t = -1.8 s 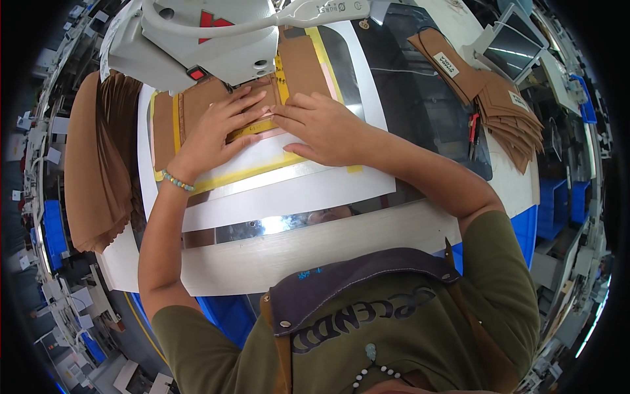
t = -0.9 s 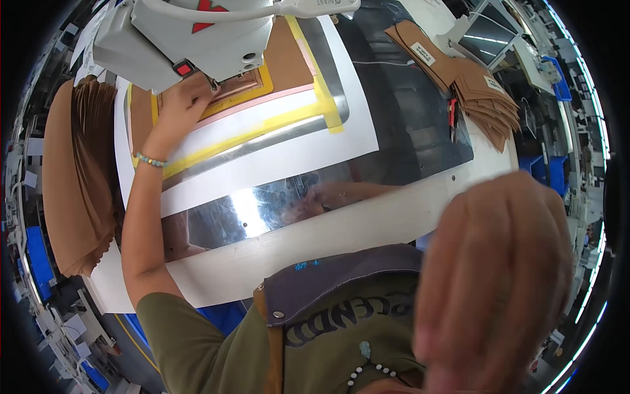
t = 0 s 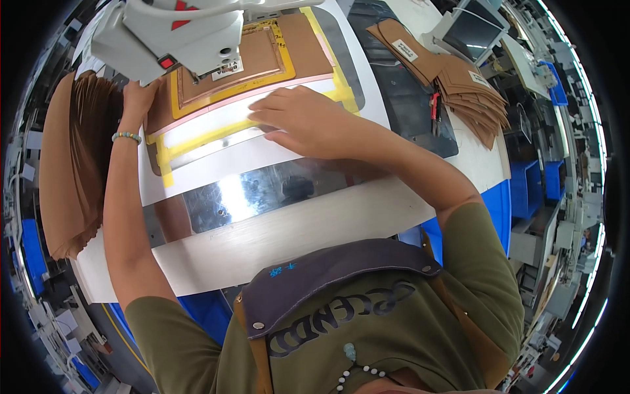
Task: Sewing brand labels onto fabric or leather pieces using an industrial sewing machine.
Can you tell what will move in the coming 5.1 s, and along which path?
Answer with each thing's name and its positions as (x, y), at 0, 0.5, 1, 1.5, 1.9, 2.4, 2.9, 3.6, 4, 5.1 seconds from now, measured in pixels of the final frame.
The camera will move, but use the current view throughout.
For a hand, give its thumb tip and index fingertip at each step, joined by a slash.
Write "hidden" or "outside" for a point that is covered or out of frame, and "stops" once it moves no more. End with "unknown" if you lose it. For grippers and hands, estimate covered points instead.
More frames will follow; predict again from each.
brown fabric panel with white brand label: (234, 67) (269, 53) (173, 86) (150, 301) (172, 320) (159, 313) (165, 317) hidden hidden hidden
translucent white backing strip: hidden (315, 97) (262, 108) (243, 103) (247, 97) (247, 103) (258, 103) (273, 103) (276, 109) (288, 92)
left hand: (159, 77)/(151, 73) (198, 75)/(179, 54) (138, 89)/(131, 85) (153, 335)/(151, 336) (186, 355)/(186, 355) (171, 316)/(158, 319) (110, 319)/(103, 317) (227, 139)/(230, 112) (245, 135)/(251, 105) (209, 123)/(205, 102)
right hand: (269, 138)/(256, 118) (257, 116)/(258, 102) (263, 110)/(267, 100) (259, 103)/(257, 92) (265, 95)/(267, 90) (263, 97)/(261, 91) (261, 99)/(264, 97) (278, 91)/(278, 90) (279, 100)/(284, 100) (276, 66)/(277, 73)

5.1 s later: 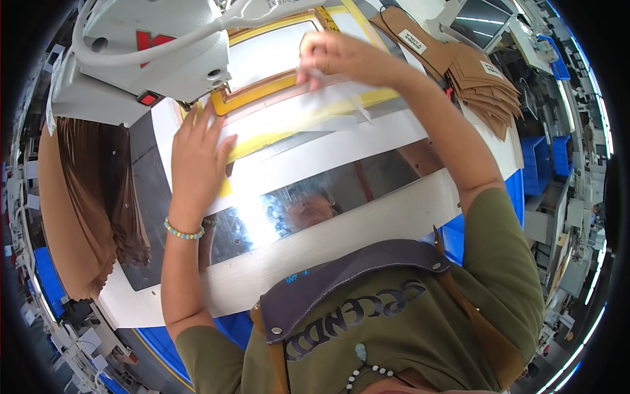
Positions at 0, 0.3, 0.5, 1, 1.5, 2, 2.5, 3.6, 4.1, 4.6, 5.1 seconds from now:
plain brown fabric panel: hidden hidden hidden hidden hidden hidden hidden (60, 213) (42, 216) (139, 183) (140, 184)
translucent white backing strip: (320, 98) (281, 65) (270, 77) (254, 84) (287, 70) (287, 71) (284, 70) hidden hidden hidden hidden
left hand: (227, 139)/(219, 116) (235, 148)/(219, 116) (242, 150)/(220, 114) (244, 144)/(221, 107) (242, 140)/(220, 109) (242, 140)/(221, 108) (242, 139)/(221, 106) (60, 169)/(58, 168) (28, 164)/(27, 162) (170, 219)/(163, 205) (145, 248)/(141, 240)
right hand: (303, 69)/(303, 76) (265, 63)/(262, 69) (277, 77)/(272, 84) (256, 82)/(251, 90) (326, 50)/(321, 54) (335, 50)/(329, 59) (308, 33)/(312, 39) (328, 33)/(316, 36) (327, 34)/(314, 36) (243, 159)/(216, 158) (235, 126)/(212, 127)

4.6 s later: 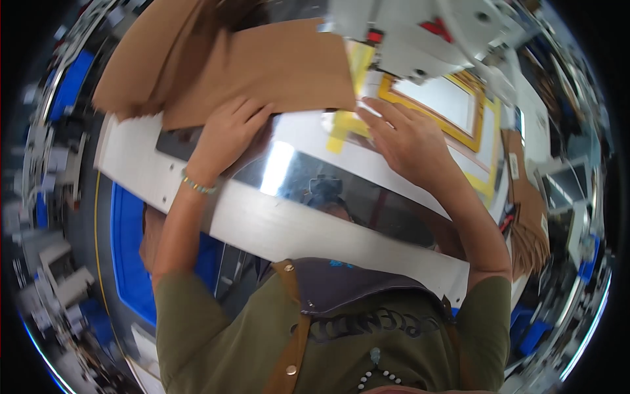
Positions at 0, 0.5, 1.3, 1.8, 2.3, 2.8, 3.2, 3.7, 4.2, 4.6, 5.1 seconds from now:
plain brown fabric panel: (271, 71) (272, 72) (322, 65) (278, 65) (289, 63) (386, 76) (445, 97) (444, 101) (445, 100) (440, 97) (447, 100)
left hand: (261, 122)/(272, 106) (209, 122)/(213, 112) (214, 84)/(227, 70) (176, 117)/(179, 110) (178, 118)/(182, 110) (252, 81)/(265, 70) (337, 88)/(356, 81) (334, 98)/(357, 82) (334, 100)/(352, 80) (338, 99)/(357, 81) (338, 98)/(359, 80)
right hand: (374, 140)/(362, 120) (385, 113)/(372, 97) (394, 134)/(395, 130) (354, 109)/(357, 103) (360, 111)/(362, 115) (447, 147)/(450, 153) (490, 172)/(491, 168) (482, 176)/(483, 162) (487, 165)/(494, 154) (486, 125)/(492, 125) (503, 144)/(505, 141)

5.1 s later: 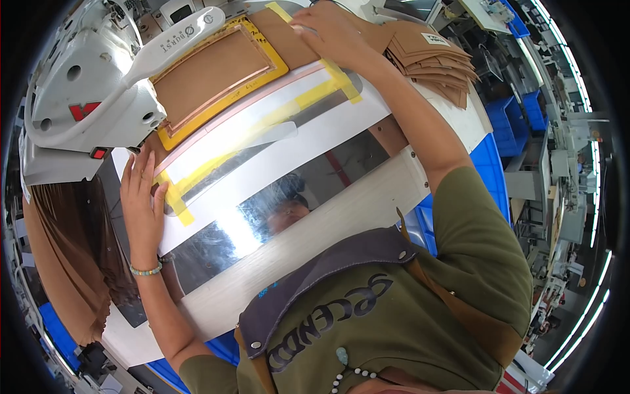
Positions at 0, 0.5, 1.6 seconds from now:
plain brown fabric panel: (215, 76) (214, 77) (197, 70)
left hand: (160, 182)/(155, 154) (158, 184)/(153, 155) (148, 159)/(141, 163)
right hand: (306, 32)/(305, 27) (317, 67)/(306, 50) (285, 39)/(279, 35)

